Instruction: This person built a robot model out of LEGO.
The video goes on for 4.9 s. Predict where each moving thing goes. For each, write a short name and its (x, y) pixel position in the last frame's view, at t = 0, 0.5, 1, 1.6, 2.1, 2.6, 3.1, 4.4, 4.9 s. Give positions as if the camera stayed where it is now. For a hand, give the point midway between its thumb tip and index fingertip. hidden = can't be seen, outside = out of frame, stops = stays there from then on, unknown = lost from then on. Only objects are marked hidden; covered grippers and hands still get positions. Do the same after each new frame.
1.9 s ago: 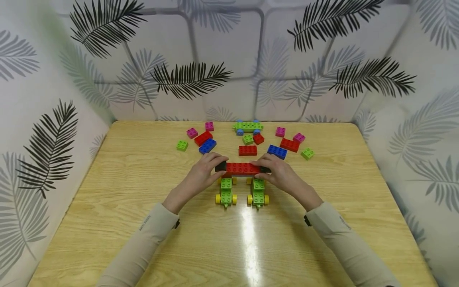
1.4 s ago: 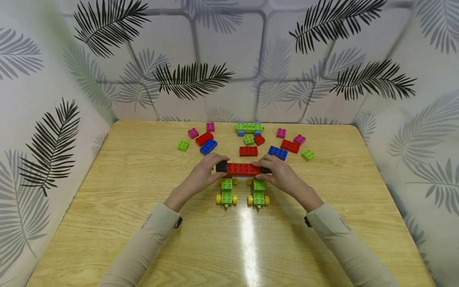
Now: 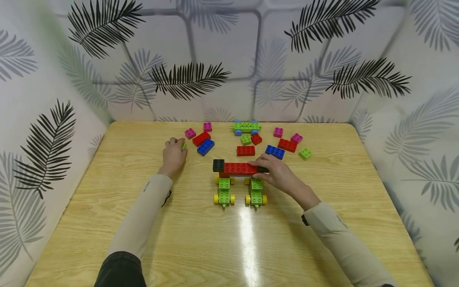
small lime green square brick: (184, 146) (183, 143) (208, 143) (231, 165) (234, 167) stops
left hand: (191, 144) (190, 141) (214, 142) (236, 164) stops

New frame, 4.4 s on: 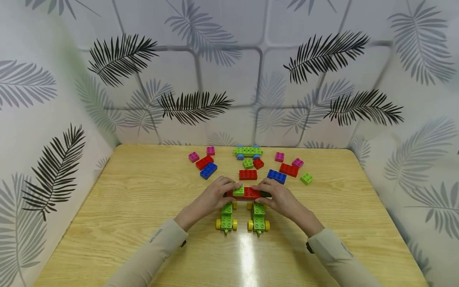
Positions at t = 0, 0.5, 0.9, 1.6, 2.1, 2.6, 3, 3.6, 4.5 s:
small lime green square brick: (307, 179) (307, 179) (307, 179) (307, 179) (308, 176) (308, 176) (306, 178) (295, 173) (268, 176)
right hand: (253, 191) (253, 191) (254, 191) (273, 171) (297, 170) (300, 173) (300, 175) (290, 171) (265, 176)

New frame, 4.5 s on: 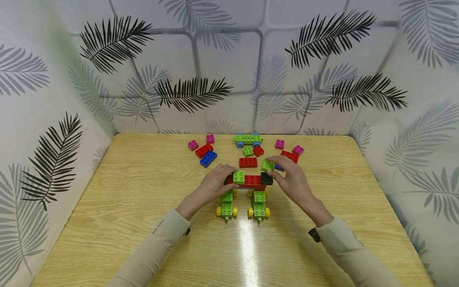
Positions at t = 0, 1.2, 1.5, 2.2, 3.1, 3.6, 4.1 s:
small lime green square brick: (268, 166) (251, 177) stops
right hand: (265, 165) (248, 176) (248, 176) (248, 177) stops

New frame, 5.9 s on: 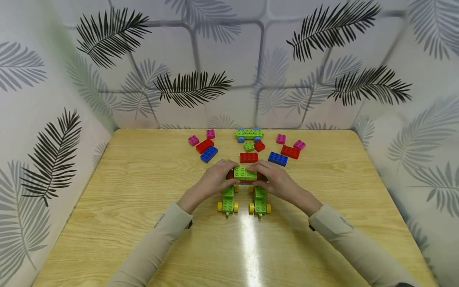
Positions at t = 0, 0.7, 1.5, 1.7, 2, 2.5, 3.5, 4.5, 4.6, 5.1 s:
blue rectangular brick: (278, 159) (278, 159) (278, 159) (278, 159) (278, 159) (277, 158) (264, 152) (245, 168) stops
right hand: (249, 175) (249, 175) (248, 174) (252, 164) (270, 149) (275, 155) (262, 152) (245, 168) stops

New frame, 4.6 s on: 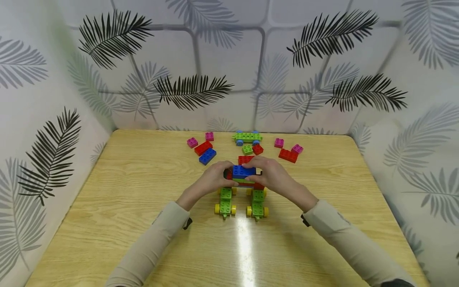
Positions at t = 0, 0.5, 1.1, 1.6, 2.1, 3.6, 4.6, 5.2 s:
blue rectangular brick: (207, 156) (207, 156) (207, 156) (207, 156) (207, 156) (208, 155) (216, 152) (240, 162)
left hand: (239, 175) (239, 175) (239, 176) (234, 175) (227, 174) (211, 154) (219, 152) (241, 161)

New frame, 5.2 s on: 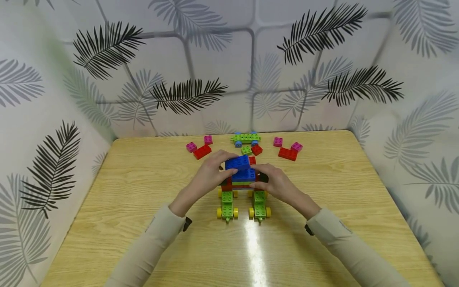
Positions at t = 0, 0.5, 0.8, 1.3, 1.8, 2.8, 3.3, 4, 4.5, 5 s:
blue rectangular brick: (237, 163) (243, 170) stops
left hand: (238, 162) (244, 168) (244, 169) (244, 169) (244, 170) (239, 172) stops

